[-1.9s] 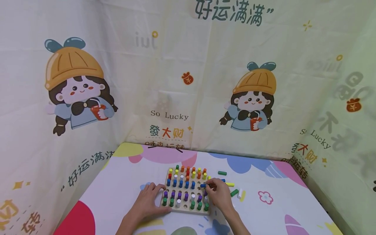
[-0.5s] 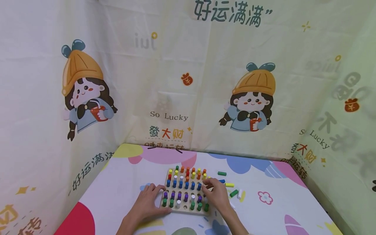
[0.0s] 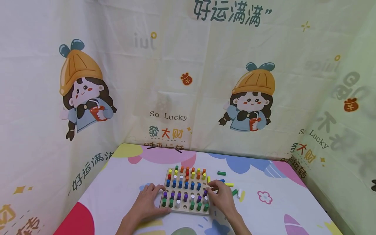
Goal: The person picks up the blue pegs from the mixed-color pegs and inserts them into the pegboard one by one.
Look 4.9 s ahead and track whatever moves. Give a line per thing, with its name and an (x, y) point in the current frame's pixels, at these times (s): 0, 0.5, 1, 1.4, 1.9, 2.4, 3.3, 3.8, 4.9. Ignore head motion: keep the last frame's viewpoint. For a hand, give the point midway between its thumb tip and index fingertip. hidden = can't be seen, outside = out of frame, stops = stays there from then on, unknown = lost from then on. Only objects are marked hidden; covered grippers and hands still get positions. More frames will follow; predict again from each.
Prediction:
blue peg: hidden hidden (223, 192) (221, 189) (221, 189) (221, 188) (224, 187) (222, 187) (209, 189)
right hand: (207, 189) (212, 190) (218, 192) (220, 193) (220, 192) (220, 192) (226, 193) (224, 194) (211, 193)

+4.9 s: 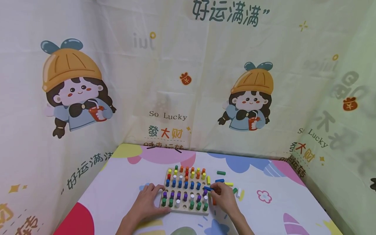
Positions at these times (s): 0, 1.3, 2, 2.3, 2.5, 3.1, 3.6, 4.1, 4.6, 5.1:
right hand: (210, 192) (206, 187) (213, 189) (218, 189) (220, 188) (223, 186) (224, 183) (222, 183) (221, 185) (221, 186)

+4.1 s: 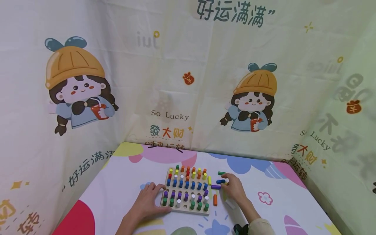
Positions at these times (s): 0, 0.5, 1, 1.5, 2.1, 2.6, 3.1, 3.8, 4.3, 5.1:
blue peg: (221, 181) (221, 183) (220, 184) (221, 183) (220, 183) (217, 182) (212, 182) (201, 182) (195, 183) (190, 185)
right hand: (223, 183) (222, 186) (222, 187) (221, 186) (220, 187) (217, 186) (211, 185) (201, 185) (195, 186) (188, 187)

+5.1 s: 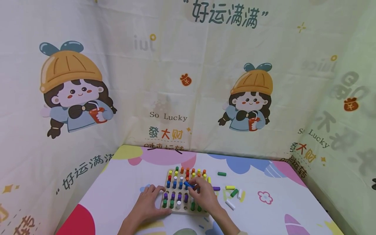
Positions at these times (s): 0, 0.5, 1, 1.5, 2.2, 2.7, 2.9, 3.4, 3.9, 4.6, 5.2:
blue peg: (189, 185) (185, 186) (181, 187) (178, 187) (171, 190) (169, 190) stops
right hand: (187, 188) (184, 190) (180, 190) (178, 189) (172, 190) (169, 189) (168, 189) (166, 190) (170, 188) (186, 191) (202, 198)

